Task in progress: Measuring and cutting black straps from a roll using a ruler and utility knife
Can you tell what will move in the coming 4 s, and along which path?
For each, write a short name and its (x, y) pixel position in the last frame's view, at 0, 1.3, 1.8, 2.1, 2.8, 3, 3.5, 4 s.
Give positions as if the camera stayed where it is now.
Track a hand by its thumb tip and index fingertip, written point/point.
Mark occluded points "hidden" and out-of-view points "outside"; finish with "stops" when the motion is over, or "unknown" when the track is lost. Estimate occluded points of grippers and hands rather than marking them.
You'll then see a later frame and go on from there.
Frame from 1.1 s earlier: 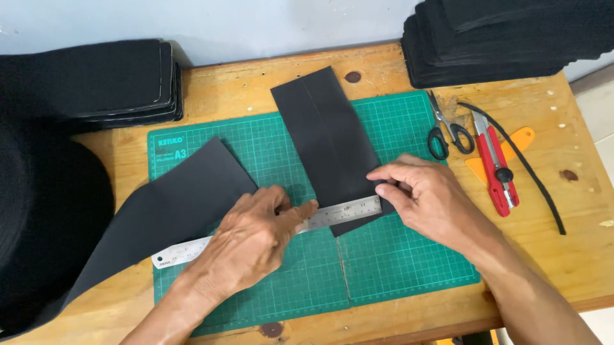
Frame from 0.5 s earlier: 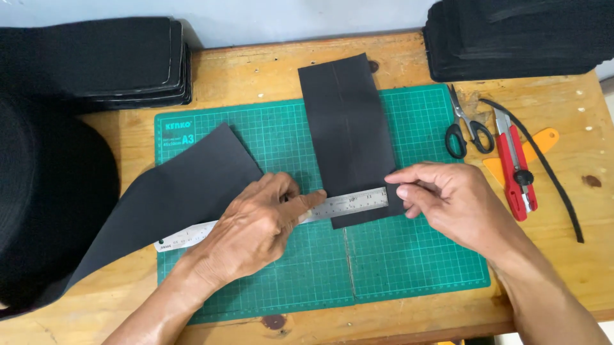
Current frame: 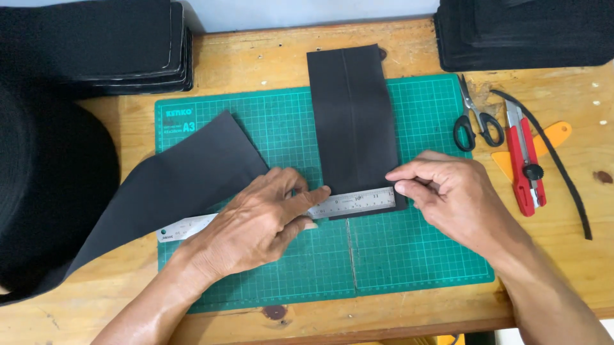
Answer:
right hand: (399, 184)/(386, 179) (396, 185)/(385, 180) (395, 188)/(384, 181) (396, 188)/(386, 182) (394, 188)/(387, 181) (395, 188)/(387, 182) (390, 198)/(391, 200) (390, 198)/(391, 200)

